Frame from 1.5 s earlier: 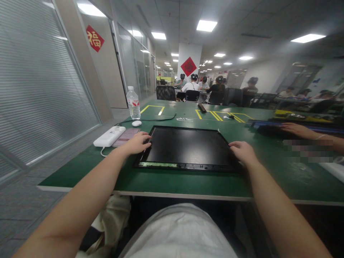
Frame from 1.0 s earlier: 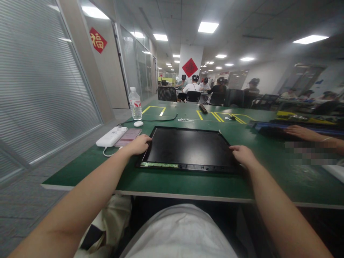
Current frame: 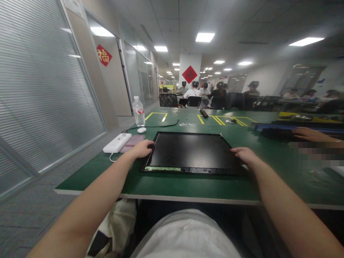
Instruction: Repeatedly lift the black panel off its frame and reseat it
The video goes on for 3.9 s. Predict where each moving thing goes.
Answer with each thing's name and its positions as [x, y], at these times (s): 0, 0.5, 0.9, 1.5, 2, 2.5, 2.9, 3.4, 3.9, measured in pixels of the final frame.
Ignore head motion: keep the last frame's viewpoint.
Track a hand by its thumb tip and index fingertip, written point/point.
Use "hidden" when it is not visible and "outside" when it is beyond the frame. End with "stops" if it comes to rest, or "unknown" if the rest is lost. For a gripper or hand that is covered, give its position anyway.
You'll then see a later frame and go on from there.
black flat panel: [191, 150] [191, 150] [191, 148] [190, 148] [191, 146] [192, 145] [190, 145] stops
left hand: [151, 150]/[157, 145] [152, 149]/[158, 143] [154, 147]/[159, 138] [161, 144]/[160, 139] [160, 143]/[161, 137] [161, 143]/[161, 134] [161, 142]/[161, 134] [161, 143]/[161, 134] [161, 141]/[162, 131]

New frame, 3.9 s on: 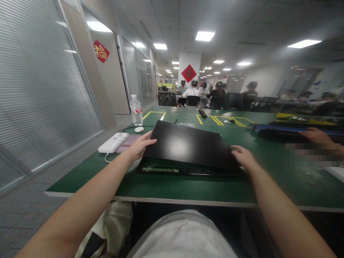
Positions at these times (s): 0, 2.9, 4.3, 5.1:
black flat panel: [189, 143] [243, 139] [247, 140] [199, 136]
left hand: [159, 142]/[160, 131] [156, 148]/[155, 144] [153, 152]/[156, 146] [153, 135]/[155, 135]
right hand: [232, 152]/[230, 148] [246, 146]/[251, 145] [254, 142]/[259, 142] [242, 143]/[242, 139]

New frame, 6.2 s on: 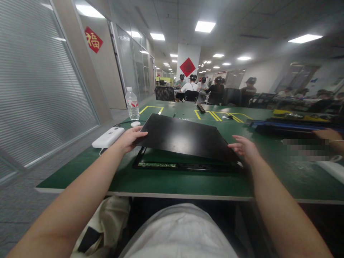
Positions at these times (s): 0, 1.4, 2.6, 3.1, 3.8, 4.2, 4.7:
left hand: [149, 135]/[149, 128] [150, 137]/[149, 132] [155, 142]/[153, 138] stops
right hand: [235, 140]/[233, 137] [231, 138]/[230, 139] [229, 143]/[229, 142] [230, 144]/[229, 144] stops

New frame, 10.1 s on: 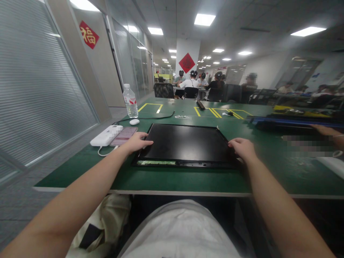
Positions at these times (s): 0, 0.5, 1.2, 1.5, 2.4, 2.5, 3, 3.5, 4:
left hand: [155, 144]/[151, 139] [154, 144]/[150, 140] [154, 145]/[152, 137] [156, 149]/[155, 137] [150, 161]/[159, 141] [149, 161]/[160, 142] [149, 160]/[162, 144] [150, 159]/[163, 145] [154, 150]/[160, 142]

